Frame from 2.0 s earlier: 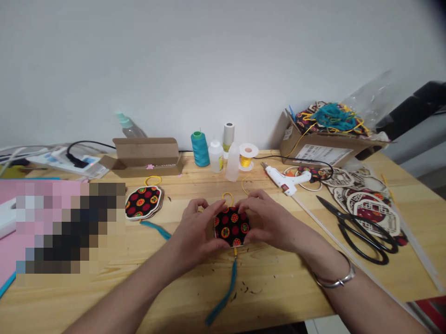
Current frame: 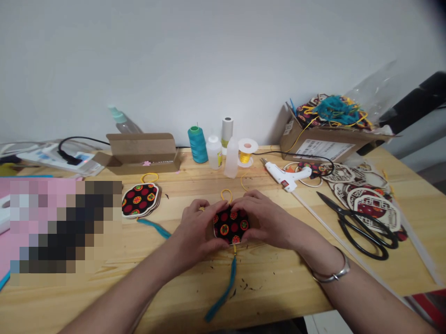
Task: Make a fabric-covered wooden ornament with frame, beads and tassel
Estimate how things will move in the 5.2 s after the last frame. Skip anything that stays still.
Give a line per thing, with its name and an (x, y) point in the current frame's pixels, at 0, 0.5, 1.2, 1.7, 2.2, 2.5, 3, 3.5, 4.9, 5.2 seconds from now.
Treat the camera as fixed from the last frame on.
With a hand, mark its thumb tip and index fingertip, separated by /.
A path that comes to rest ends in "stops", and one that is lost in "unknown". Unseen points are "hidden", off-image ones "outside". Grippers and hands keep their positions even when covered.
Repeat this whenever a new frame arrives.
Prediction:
left hand: (226, 241)/(227, 204) (222, 229)/(222, 200) (222, 233)/(224, 203) (228, 240)/(223, 227) (229, 241)/(222, 229) (226, 234)/(222, 224) (227, 240)/(229, 216) (226, 242)/(228, 217) (227, 241)/(227, 222) (228, 242)/(228, 222)
right hand: (238, 241)/(229, 216) (247, 221)/(245, 213) (248, 224)/(242, 221) (240, 233)/(245, 230) (242, 235)/(243, 229) (240, 232)/(244, 228) (239, 233)/(229, 219) (242, 232)/(229, 219) (237, 235)/(228, 225) (235, 238)/(229, 224)

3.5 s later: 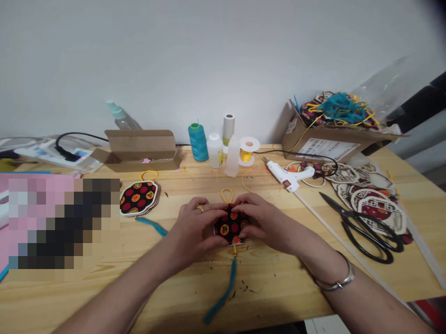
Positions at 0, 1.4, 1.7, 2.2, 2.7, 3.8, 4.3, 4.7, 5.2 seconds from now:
left hand: (226, 242)/(228, 216) (227, 241)/(228, 222) (228, 242)/(228, 222) (227, 235)/(228, 223) (217, 218)/(227, 218) (207, 213)/(211, 215) (215, 230)/(220, 233) (217, 231)/(220, 235) (216, 224)/(215, 231)
right hand: (243, 232)/(229, 218) (237, 235)/(228, 225) (235, 238)/(230, 224) (235, 238)/(229, 224) (234, 237)/(230, 222) (227, 288)/(218, 214) unknown

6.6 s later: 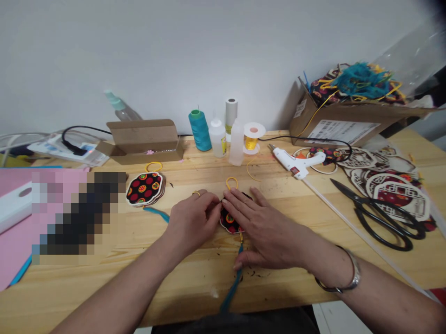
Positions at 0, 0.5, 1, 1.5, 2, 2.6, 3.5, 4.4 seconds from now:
left hand: (218, 205)/(218, 207) (213, 201)/(217, 199) (224, 208)/(228, 199) (227, 214)/(231, 202) (228, 218)/(233, 207) (230, 217)/(238, 205) (225, 224)/(250, 212) (229, 224)/(253, 211)

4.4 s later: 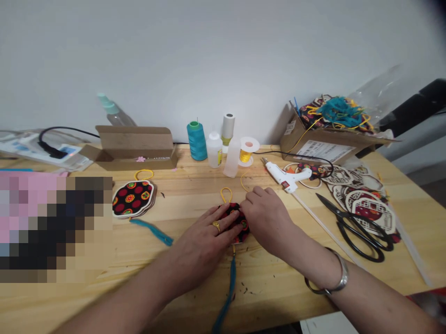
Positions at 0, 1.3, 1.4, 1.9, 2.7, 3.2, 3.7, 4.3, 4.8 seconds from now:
right hand: (245, 210)/(245, 214) (240, 204)/(242, 209) (239, 206)/(242, 210) (242, 206)/(244, 211) (242, 209)/(244, 205) (244, 209)/(245, 210) (243, 209)/(245, 212) (254, 199)/(254, 202) (250, 216)/(251, 219)

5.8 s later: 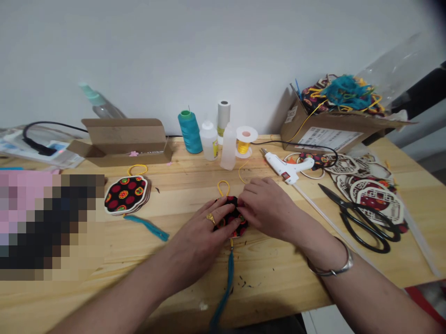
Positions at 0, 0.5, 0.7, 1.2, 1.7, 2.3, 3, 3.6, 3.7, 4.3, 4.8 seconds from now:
left hand: (220, 233)/(245, 221) (217, 234)/(243, 222) (216, 235)/(243, 221) (222, 233)/(247, 220) (223, 232)/(246, 220) (222, 232)/(247, 218) (217, 220)/(228, 213) (224, 232)/(220, 232) (223, 232)/(220, 232) (222, 226)/(229, 231) (229, 236)/(239, 238)
right hand: (241, 206)/(244, 207) (265, 177)/(269, 182) (267, 176)/(261, 173) (237, 198)/(238, 201) (236, 200)/(238, 203) (244, 211)/(243, 216) (242, 214)/(241, 219) (239, 231)/(239, 228) (240, 231)/(240, 228) (236, 223)/(231, 230) (231, 224)/(227, 232)

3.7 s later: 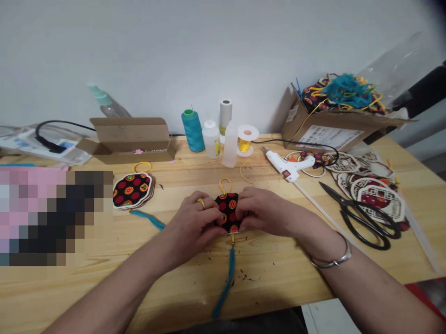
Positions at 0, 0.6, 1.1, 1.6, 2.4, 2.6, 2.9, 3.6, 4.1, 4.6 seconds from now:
left hand: (224, 227)/(221, 226) (223, 221)/(230, 226) (229, 230)/(239, 232) (233, 230)/(237, 232) (234, 231)/(237, 232) (234, 229)/(235, 231) (233, 228)/(234, 233) (219, 268)/(223, 263) (224, 230)/(226, 230) (225, 227)/(225, 230)
right hand: (240, 226)/(240, 223) (237, 218)/(232, 224) (232, 219)/(228, 227) (232, 218)/(229, 227) (238, 220)/(229, 227) stops

